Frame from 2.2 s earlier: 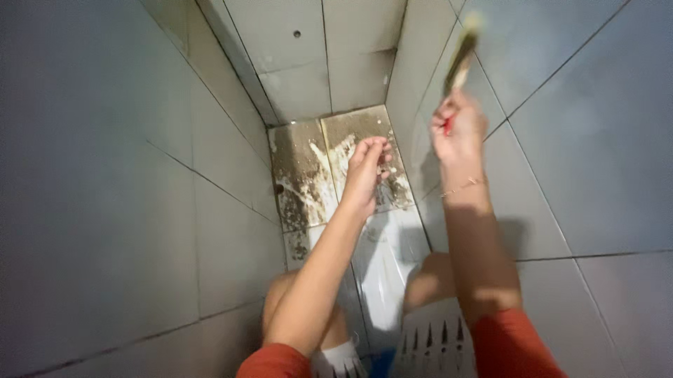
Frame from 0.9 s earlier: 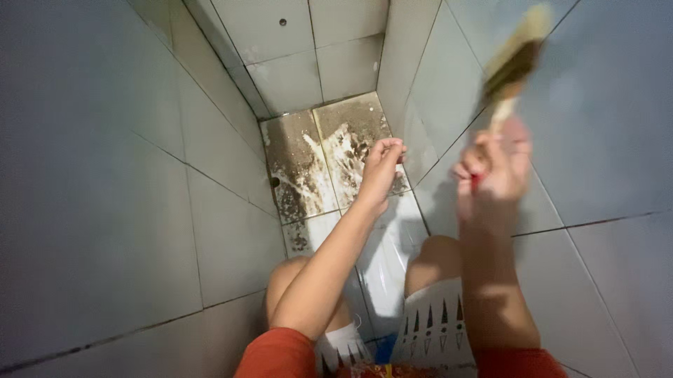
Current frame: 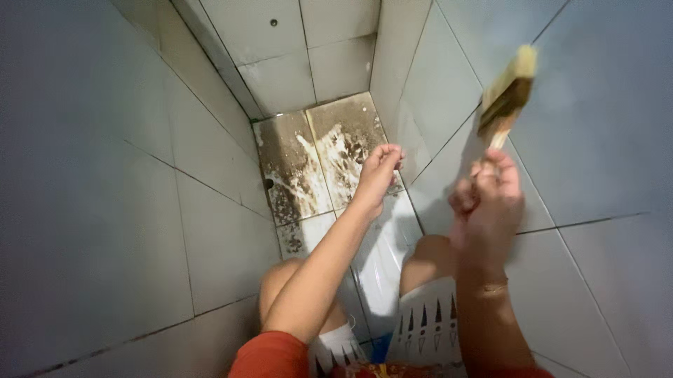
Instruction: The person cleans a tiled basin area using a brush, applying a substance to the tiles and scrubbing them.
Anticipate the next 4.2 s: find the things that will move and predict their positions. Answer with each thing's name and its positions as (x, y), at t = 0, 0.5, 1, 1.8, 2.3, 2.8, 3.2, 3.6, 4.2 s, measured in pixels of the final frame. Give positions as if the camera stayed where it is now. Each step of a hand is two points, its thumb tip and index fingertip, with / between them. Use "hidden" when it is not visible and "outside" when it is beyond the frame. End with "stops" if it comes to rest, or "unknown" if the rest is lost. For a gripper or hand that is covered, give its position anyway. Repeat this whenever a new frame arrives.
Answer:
wooden brush with yellow bristles and red handle tip: (503, 116) (453, 98) (418, 116) (406, 115) (400, 138) (396, 133) (393, 129) (391, 145) (392, 159)
left hand: (397, 154)/(401, 153) (399, 154)/(402, 156) (385, 149)/(389, 150) (369, 133)/(375, 134) (368, 133)/(372, 135) (354, 140)/(359, 143) (354, 140)/(359, 142) (356, 141)/(361, 142) (359, 148)/(363, 152)
right hand: (477, 177)/(480, 162) (451, 146)/(450, 131) (416, 129)/(414, 128) (403, 126)/(401, 122) (398, 152)/(396, 146) (392, 138)/(390, 140) (390, 142)/(387, 139) (389, 156)/(384, 155) (387, 170)/(383, 168)

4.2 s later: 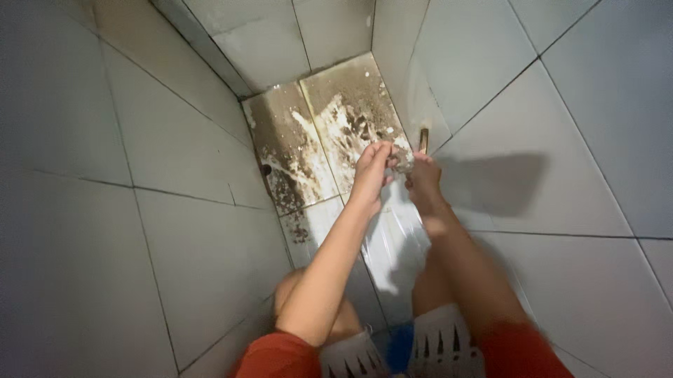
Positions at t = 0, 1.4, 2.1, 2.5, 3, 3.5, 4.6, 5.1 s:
wooden brush with yellow bristles and red handle tip: (424, 142) (456, 134) (445, 152) (443, 158) (443, 170) (445, 170) (429, 104) (428, 78)
left hand: (388, 142)/(393, 144) (422, 150)/(431, 158) (415, 152)/(421, 157) (414, 151)/(422, 160) (416, 150)/(424, 161) (416, 153)/(423, 163) (405, 100)/(401, 114) (403, 110)/(408, 120)
right hand: (418, 156)/(413, 154) (449, 168)/(447, 175) (443, 160)/(440, 169) (439, 170)/(440, 181) (441, 173)/(442, 188) (440, 179)/(442, 187) (435, 131)/(431, 139) (412, 109)/(411, 115)

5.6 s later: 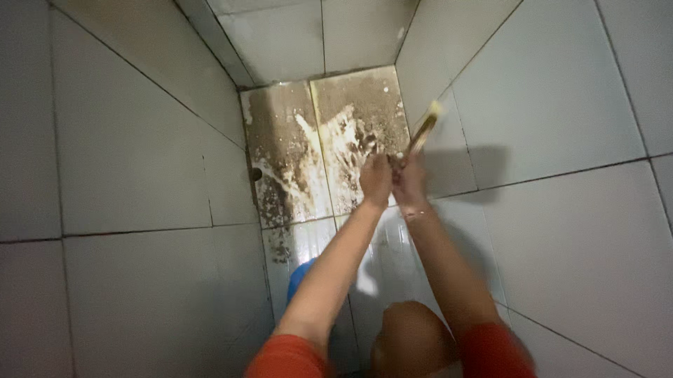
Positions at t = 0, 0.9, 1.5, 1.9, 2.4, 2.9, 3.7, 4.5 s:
wooden brush with yellow bristles and red handle tip: (423, 133) (427, 113) (441, 116) (444, 143) (438, 129) (427, 145) (432, 135) (412, 168)
right hand: (411, 153)/(401, 160) (413, 141)/(409, 154) (418, 149)/(416, 159) (423, 173)/(419, 176) (416, 169)/(410, 176) (410, 175)/(418, 166) (413, 158)/(412, 164) (406, 174)/(402, 178)

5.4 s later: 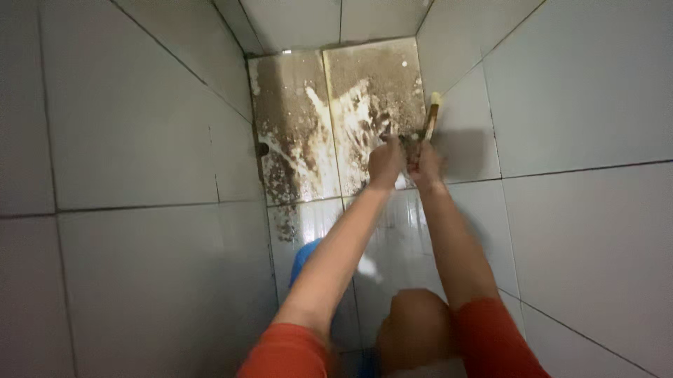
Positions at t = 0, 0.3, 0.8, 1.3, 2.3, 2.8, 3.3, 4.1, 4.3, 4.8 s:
wooden brush with yellow bristles and red handle tip: (431, 122) (434, 106) (406, 155) (413, 111) (423, 151) (429, 164) (428, 173) (404, 147) (428, 160) (427, 155)
left hand: (390, 135)/(400, 159) (386, 135)/(394, 158) (411, 160)/(409, 182) (415, 140)/(403, 132) (414, 166)/(418, 161) (416, 166)/(416, 169) (412, 181)/(413, 179) (406, 164)/(407, 170) (422, 177)/(423, 173) (421, 179)/(432, 176)
right hand: (422, 136)/(417, 138) (421, 123)/(418, 126) (410, 171)/(401, 177) (426, 200)/(425, 193) (418, 202)/(415, 188) (413, 204)/(412, 191) (407, 208)/(406, 202) (406, 219)/(408, 226) stops

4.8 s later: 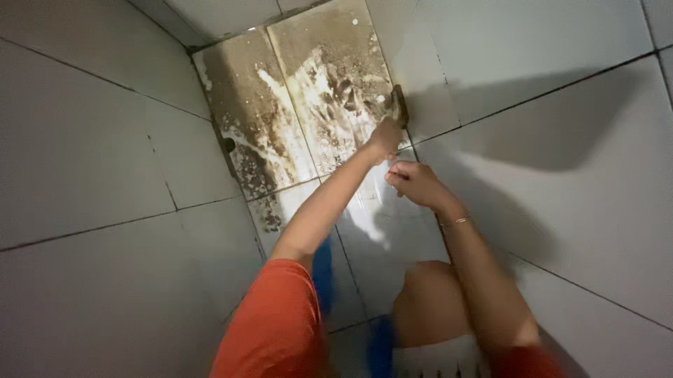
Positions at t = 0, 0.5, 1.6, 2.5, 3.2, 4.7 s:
wooden brush with yellow bristles and red handle tip: (397, 109) (392, 136) (396, 115) (408, 161) (383, 109) (383, 63)
left hand: (396, 136)/(408, 130) (392, 140)/(397, 149) (372, 109)/(359, 129) (381, 120)/(373, 138) (372, 109)/(366, 130) (347, 91)/(338, 114)
right hand: (387, 177)/(393, 184) (397, 145)/(382, 162) (396, 109)/(384, 110) (403, 162)/(403, 167) (377, 132)/(380, 113) (372, 66)/(373, 73)

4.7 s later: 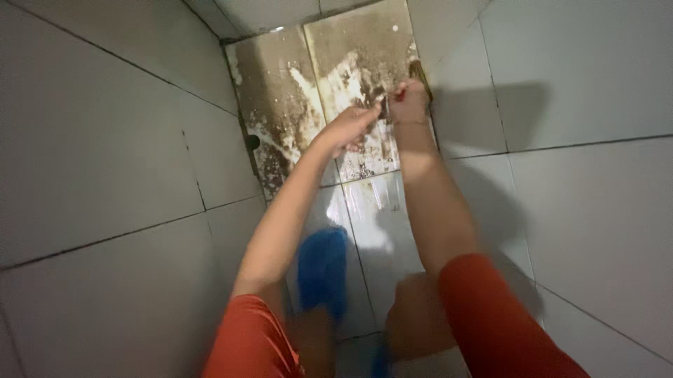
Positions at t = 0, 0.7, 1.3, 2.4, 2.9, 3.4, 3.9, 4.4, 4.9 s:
wooden brush with yellow bristles and red handle tip: (419, 80) (416, 93) (423, 92) (423, 138) (414, 111) (404, 100) (441, 120) (455, 213) (469, 223)
left hand: (380, 107)/(367, 129) (374, 101)/(364, 125) (362, 93)/(353, 117) (384, 95)/(371, 119) (376, 105)/(365, 121) (373, 94)/(361, 115) (370, 90)/(364, 114) (406, 168)/(414, 188) (392, 193)/(399, 217)
right hand: (406, 81)/(407, 89) (401, 87)/(402, 88) (412, 95)/(408, 92) (418, 131)/(406, 126) (406, 100)/(400, 102) (393, 104)/(392, 106) (417, 136)/(414, 134) (430, 228)/(428, 237) (450, 254)/(448, 261)

